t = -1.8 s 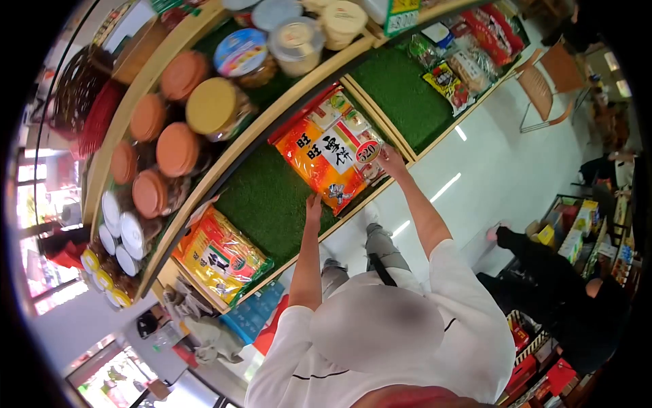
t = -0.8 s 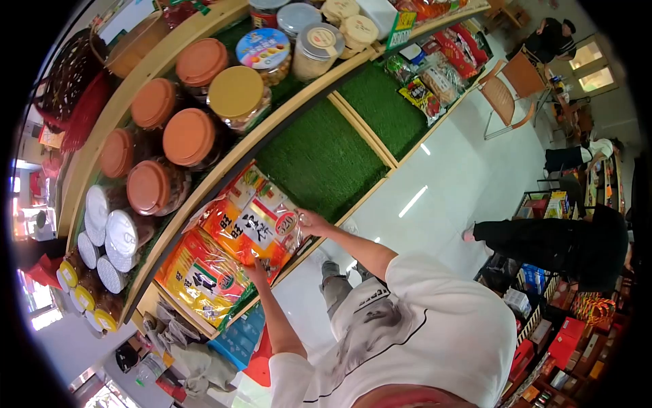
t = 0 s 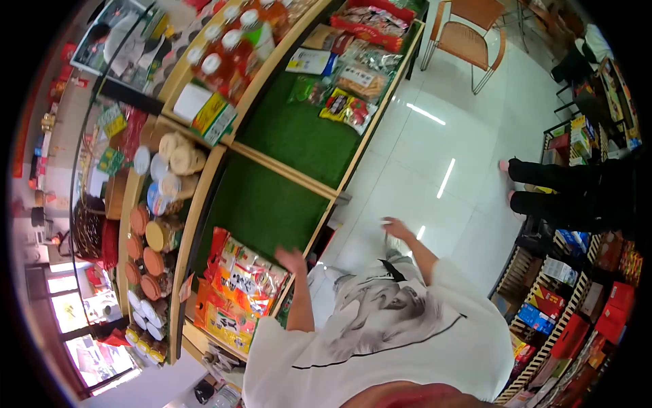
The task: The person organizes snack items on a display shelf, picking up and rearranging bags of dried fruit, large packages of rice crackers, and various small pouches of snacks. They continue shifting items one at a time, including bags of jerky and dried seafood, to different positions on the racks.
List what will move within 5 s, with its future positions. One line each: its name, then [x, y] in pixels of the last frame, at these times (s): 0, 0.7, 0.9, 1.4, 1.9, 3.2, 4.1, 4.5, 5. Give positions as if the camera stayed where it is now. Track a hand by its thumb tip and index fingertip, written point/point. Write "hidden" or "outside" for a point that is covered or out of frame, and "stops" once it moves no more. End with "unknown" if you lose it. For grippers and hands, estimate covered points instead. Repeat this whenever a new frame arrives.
yellow dried fruit pouch: [348, 109] [348, 109] [348, 109] [344, 108] [345, 109] [303, 184] [283, 235] [280, 243] [284, 243]
left hand: [293, 248]/[279, 244] [344, 141]/[339, 145] [343, 124]/[340, 129] [350, 111]/[345, 111] [345, 102]/[346, 106] [298, 195]/[294, 197] [280, 254]/[273, 255] [278, 269]/[267, 272] [250, 311]/[247, 318]
right hand: [382, 228]/[381, 220] [385, 139]/[386, 136] [375, 105]/[377, 103] [360, 91]/[362, 92] [357, 96]/[362, 100] [313, 186]/[313, 183] [290, 247]/[286, 242] [279, 247]/[276, 240] [259, 281]/[261, 266]

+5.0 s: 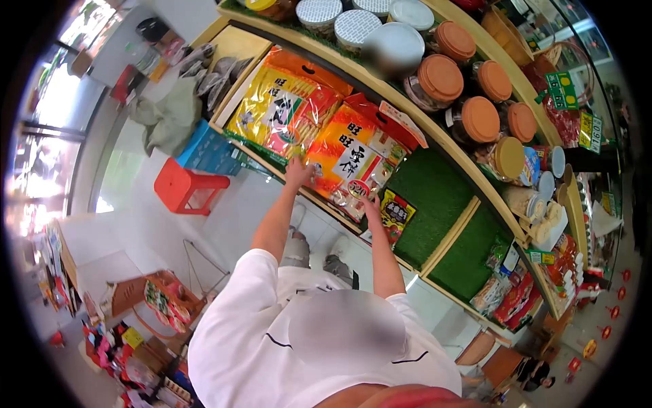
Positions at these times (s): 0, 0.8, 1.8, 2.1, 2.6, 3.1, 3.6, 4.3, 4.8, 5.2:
large orange rice cracker bag: [357, 156] [338, 138] [281, 104] stops
green snack pouch: [499, 255] [499, 255] [499, 255] [499, 255] [499, 255] [499, 255] [499, 255] [498, 257] [476, 281] [450, 269]
left hand: [313, 166]/[299, 155] [284, 139]/[284, 130] [244, 109]/[238, 104] [259, 123]/[249, 118] [370, 300]/[381, 293] [404, 265]/[416, 254] [403, 243]/[403, 233] [495, 267]/[488, 259] [476, 286]/[471, 280] [443, 279]/[442, 269]
right hand: [361, 197]/[372, 193] [347, 177]/[361, 180] [305, 173]/[313, 158] [328, 284]/[335, 279] [328, 344]/[326, 340] [353, 343]/[351, 340] [454, 320]/[451, 317] [495, 273]/[498, 273] [477, 286]/[474, 283] [451, 279]/[454, 271]

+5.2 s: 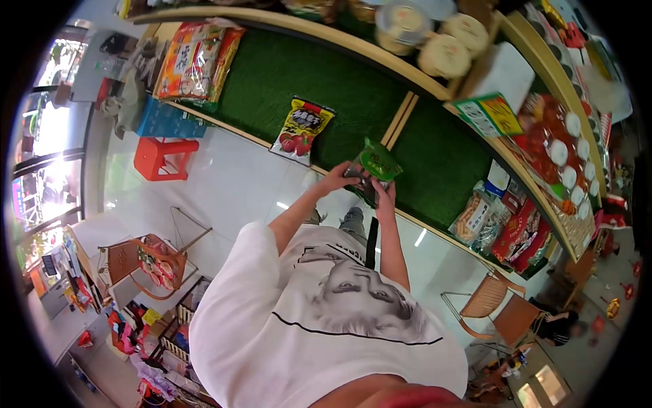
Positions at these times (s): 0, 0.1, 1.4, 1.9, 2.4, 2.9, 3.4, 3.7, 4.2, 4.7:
green snack pouch: [374, 169] [346, 153] [259, 99] stops
left hand: [359, 180]/[360, 169] [331, 157]/[330, 151] [248, 99]/[247, 94] [244, 101]/[242, 93] [233, 112]/[225, 105] [340, 191]/[344, 176] [402, 212]/[408, 202] [427, 213]/[428, 202] [473, 223]/[464, 215] [487, 229]/[479, 225]
right hand: [375, 182]/[383, 172] [347, 163]/[355, 153] [255, 104]/[263, 100] [251, 107]/[268, 104] [329, 222]/[333, 222] [329, 286]/[327, 285] [374, 293]/[371, 291] [432, 282]/[429, 280] [485, 242]/[493, 240] [489, 238]/[501, 238]

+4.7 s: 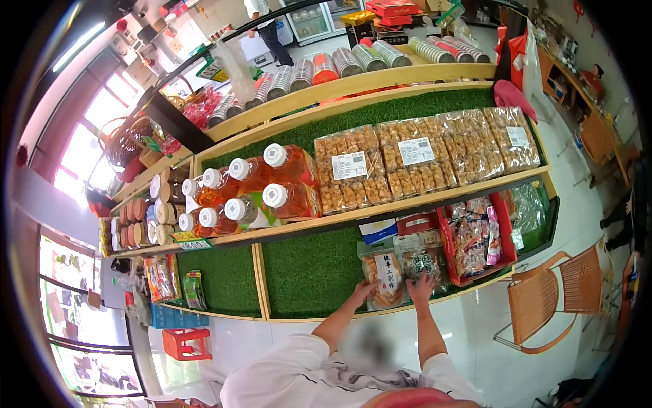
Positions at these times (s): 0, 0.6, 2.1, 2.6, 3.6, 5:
clear snack bag with white label: [383, 275] [371, 288] [237, 294] [220, 285] stops
left hand: [379, 281]/[376, 282] [358, 303]/[355, 290] [229, 315]/[226, 307] [211, 299]/[207, 291] [221, 315]/[218, 301] [392, 287]/[391, 284]
right hand: [408, 282]/[427, 268] [385, 293]/[382, 291] [234, 304]/[244, 293] [214, 297]/[227, 288] [292, 370]/[297, 369] [429, 276]/[445, 275]

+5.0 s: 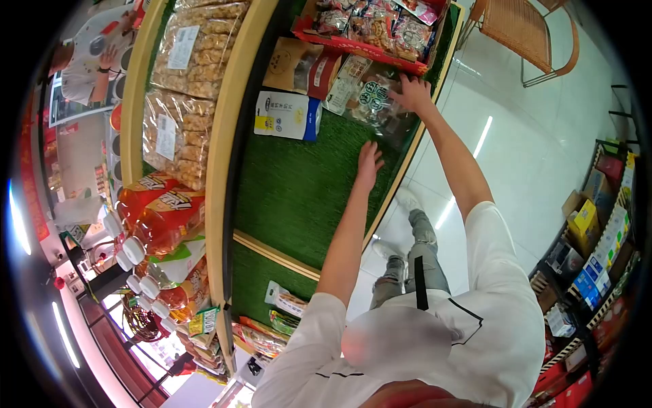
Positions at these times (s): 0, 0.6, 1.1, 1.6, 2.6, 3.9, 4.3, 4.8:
clear dried seafood bag with green print: [373, 98] [368, 180] [328, 254] [307, 301] [284, 304] stops
left hand: [374, 144]/[372, 142] [369, 213]/[362, 204] [326, 286]/[327, 275] [303, 325]/[300, 313] [287, 321]/[278, 321] [316, 309]/[306, 309] [369, 262]/[366, 255] [342, 228]/[345, 223]
right hand: [391, 94]/[404, 75] [385, 192]/[382, 170] [353, 264]/[336, 247] [312, 315]/[303, 305] [289, 312]/[291, 305] [404, 268]/[406, 259] [442, 232]/[438, 226] [421, 174]/[414, 173]

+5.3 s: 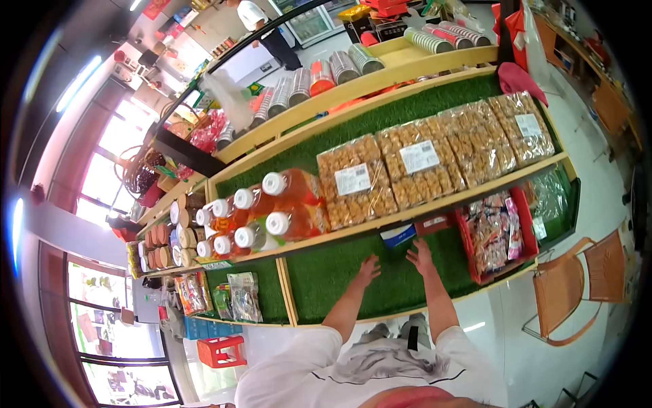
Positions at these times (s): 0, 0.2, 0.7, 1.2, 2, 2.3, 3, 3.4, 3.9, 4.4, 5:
white and blue pouch: [398, 236] [398, 236] [394, 240] [368, 273] [282, 333] [272, 322] [260, 304] [264, 302] [266, 301] [251, 306] [229, 304]
left hand: [376, 256]/[374, 254] [388, 245]/[383, 246] [385, 242]/[379, 238] [362, 295]/[358, 286] [277, 353]/[278, 346] [269, 337]/[269, 332] [258, 318]/[257, 313] [264, 318]/[259, 309] [265, 318]/[260, 307] [241, 317]/[242, 311] [213, 307]/[214, 304]
right hand: [416, 241]/[419, 237] [413, 234]/[419, 228] [408, 232]/[408, 235] [381, 288]/[382, 281] [299, 352]/[297, 334] [284, 338]/[284, 324] [264, 317]/[269, 309] [268, 318]/[276, 311] [274, 316]/[280, 305] [249, 317]/[251, 311] [220, 305]/[228, 302]

